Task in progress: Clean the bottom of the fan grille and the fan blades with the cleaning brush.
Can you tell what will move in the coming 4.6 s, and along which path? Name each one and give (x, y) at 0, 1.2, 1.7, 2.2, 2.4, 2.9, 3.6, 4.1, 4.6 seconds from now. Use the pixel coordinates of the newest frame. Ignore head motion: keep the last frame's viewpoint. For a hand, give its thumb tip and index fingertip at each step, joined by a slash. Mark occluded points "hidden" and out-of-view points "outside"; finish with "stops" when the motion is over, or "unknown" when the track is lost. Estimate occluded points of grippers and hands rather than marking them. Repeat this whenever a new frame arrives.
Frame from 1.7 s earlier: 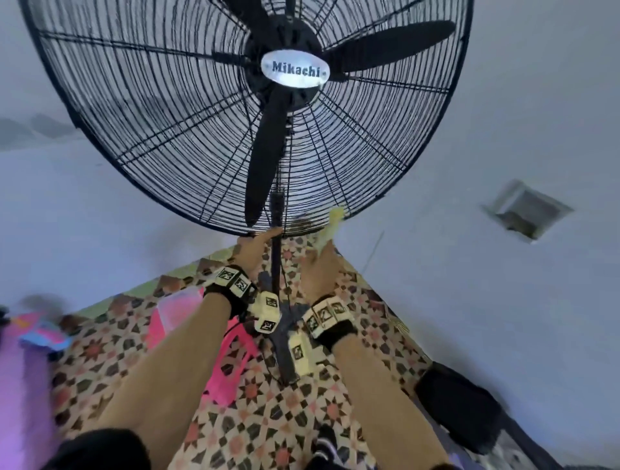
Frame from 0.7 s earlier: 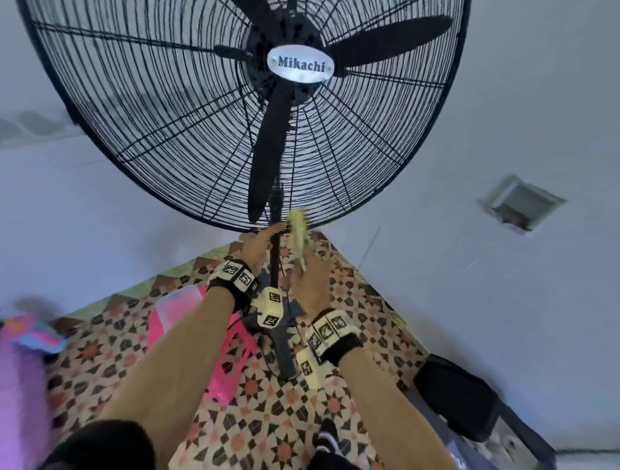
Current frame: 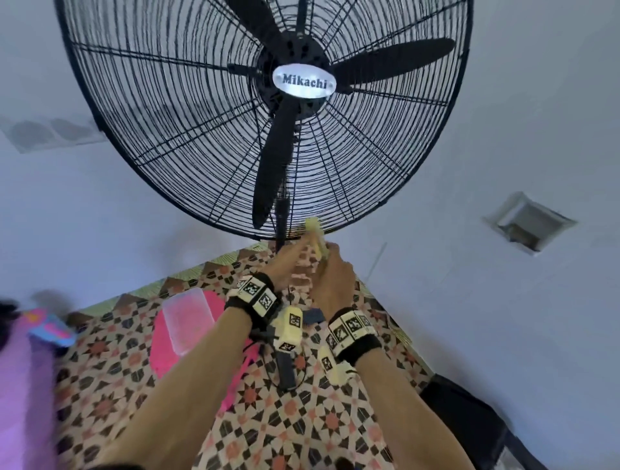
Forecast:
yellow cleaning brush: (316, 236) (337, 195) (309, 206) (312, 209) (338, 182) (320, 182) (325, 185) (328, 173) (317, 171)
left hand: (315, 231)/(319, 246) (273, 210)/(253, 231) unknown
right hand: (323, 262)/(329, 245) (331, 227)/(340, 202) (312, 224)/(313, 204) (321, 222)/(320, 207) (336, 212)/(344, 188) (319, 210)/(322, 186) (339, 185)/(338, 179) (328, 191)/(327, 164) (308, 186)/(311, 172)

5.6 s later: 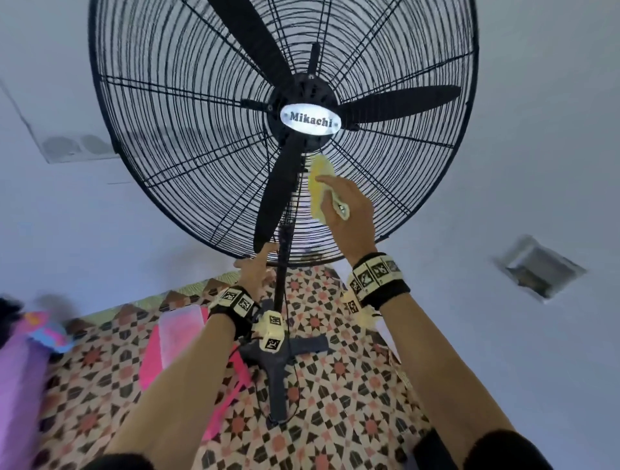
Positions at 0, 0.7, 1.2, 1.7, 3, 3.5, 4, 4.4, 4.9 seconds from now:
yellow cleaning brush: (322, 188) (321, 172) (315, 155) (302, 147) (342, 140) (350, 189) (355, 197) (357, 208) (354, 200)
left hand: (280, 243)/(259, 262) (275, 245)/(261, 259) (278, 243)/(247, 259) (274, 244)/(264, 254) (323, 260)/(308, 254) unknown
right hand: (328, 195)/(319, 181) (329, 175)/(320, 164) (321, 161)/(313, 148) (297, 173)/(290, 157) (359, 142)/(356, 109) (358, 180)/(346, 152) (362, 187)/(354, 159) (363, 206)/(356, 175) (364, 214)/(360, 182)

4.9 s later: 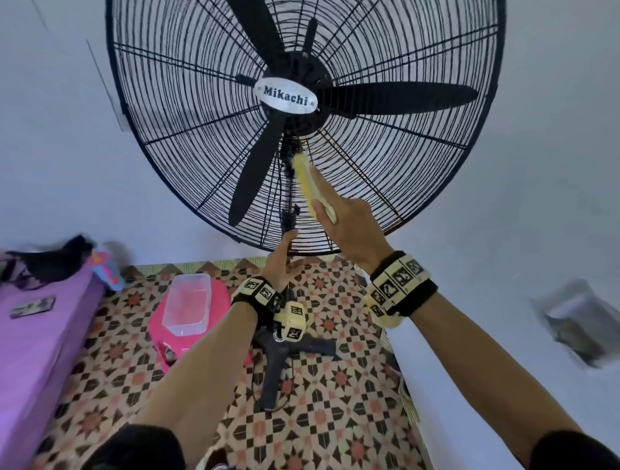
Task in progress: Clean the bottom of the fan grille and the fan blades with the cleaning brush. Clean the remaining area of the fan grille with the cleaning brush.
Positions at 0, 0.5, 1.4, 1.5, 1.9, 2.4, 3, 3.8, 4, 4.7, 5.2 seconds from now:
yellow cleaning brush: (310, 185) (321, 232) (333, 253) (324, 236) (359, 273) (332, 268) (334, 267) (347, 262) (352, 222) (309, 141) (310, 146)
left hand: (300, 236)/(300, 242) (301, 234)/(302, 245) (299, 232)/(301, 242) (301, 231)/(302, 244) (298, 233)/(302, 247) (297, 233)/(299, 252) (296, 235)/(301, 249) (334, 243)/(341, 238) (336, 210)/(336, 212) (276, 138)/(300, 142) (288, 136)/(310, 148)
right hand: (319, 202)/(321, 166) (326, 246)/(326, 210) (332, 272)/(335, 237) (330, 266)/(328, 230) (370, 268)/(370, 262) (344, 282)/(341, 278) (344, 291)/(340, 282) (348, 236)/(360, 228) (362, 222)/(359, 218) (393, 198)/(392, 215) (398, 197)/(400, 216)

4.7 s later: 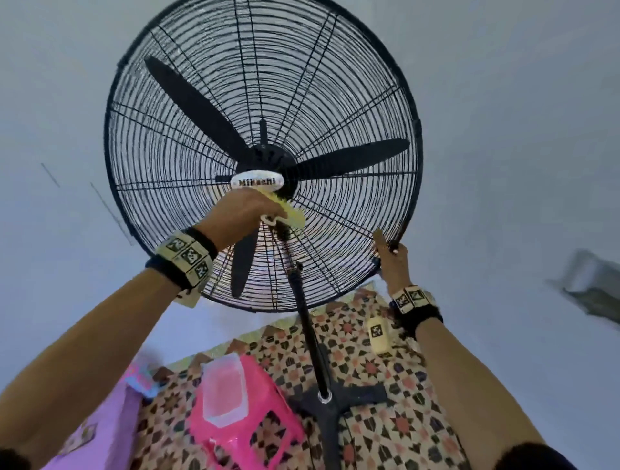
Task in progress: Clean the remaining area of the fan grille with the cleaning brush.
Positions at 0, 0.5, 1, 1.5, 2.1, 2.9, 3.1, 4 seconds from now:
yellow cleaning brush: (286, 212) (287, 216) (292, 222) (305, 211) (307, 242) (310, 247) (326, 220) (321, 251)
left hand: (258, 218)/(278, 215) (267, 214)/(288, 217) (276, 209)/(294, 210) (284, 217)/(304, 215) (290, 240)/(305, 238) (295, 242)/(307, 240) (307, 222)/(320, 220) (311, 244)/(315, 243)

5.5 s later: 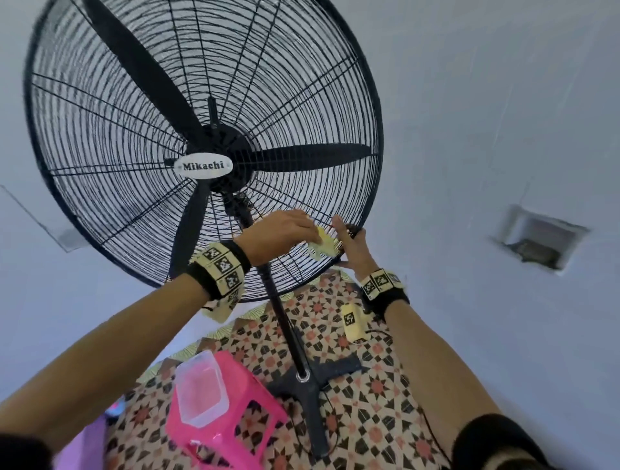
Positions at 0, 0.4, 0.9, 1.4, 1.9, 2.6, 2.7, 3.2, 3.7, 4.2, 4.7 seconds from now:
yellow cleaning brush: (323, 242) (326, 242) (321, 246) (319, 274) (308, 279) (332, 245) (303, 265) (310, 279) (310, 289) (333, 282) (326, 300)
left hand: (300, 243)/(316, 242) (303, 244)/(316, 242) (298, 247)/(313, 244) (300, 270)/(314, 269) (291, 282)/(305, 280) (323, 270)/(333, 263) (309, 294)/(318, 286) (296, 297)/(310, 288) (289, 293)/(309, 271) (328, 293)/(332, 290) (306, 308)/(307, 304)
right hand: (333, 216)/(352, 227) (348, 208)/(356, 221) (348, 208)/(354, 223) (363, 199)/(346, 213) (365, 200)/(346, 214) (367, 207)/(354, 206) (365, 206)/(352, 208) (364, 209)/(350, 213) (360, 212)/(351, 218) (364, 211)/(349, 220) (355, 218)/(351, 227)

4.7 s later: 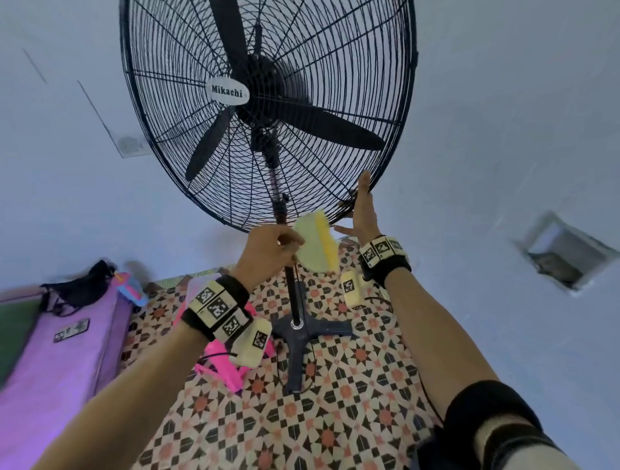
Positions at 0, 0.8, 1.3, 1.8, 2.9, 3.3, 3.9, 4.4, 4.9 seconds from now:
yellow cleaning brush: (316, 242) (286, 243) (301, 234) (314, 227) (262, 141) (252, 125) (251, 116) (271, 142) (278, 147)
left hand: (296, 243)/(298, 240) (294, 252)/(293, 258) (305, 246)/(305, 246) (314, 242)/(309, 240) (258, 167)/(249, 134) (235, 105)/(234, 114) (240, 111)/(236, 120) (267, 137)/(260, 142) (272, 143)/(266, 150)
right hand: (364, 174)/(363, 186) (345, 169)/(357, 172) (347, 169)/(356, 174) (348, 168)/(357, 175) (353, 162)/(353, 181) (367, 124)/(383, 152) (380, 86)/(401, 113) (384, 91)/(407, 114) (378, 89)/(401, 117)

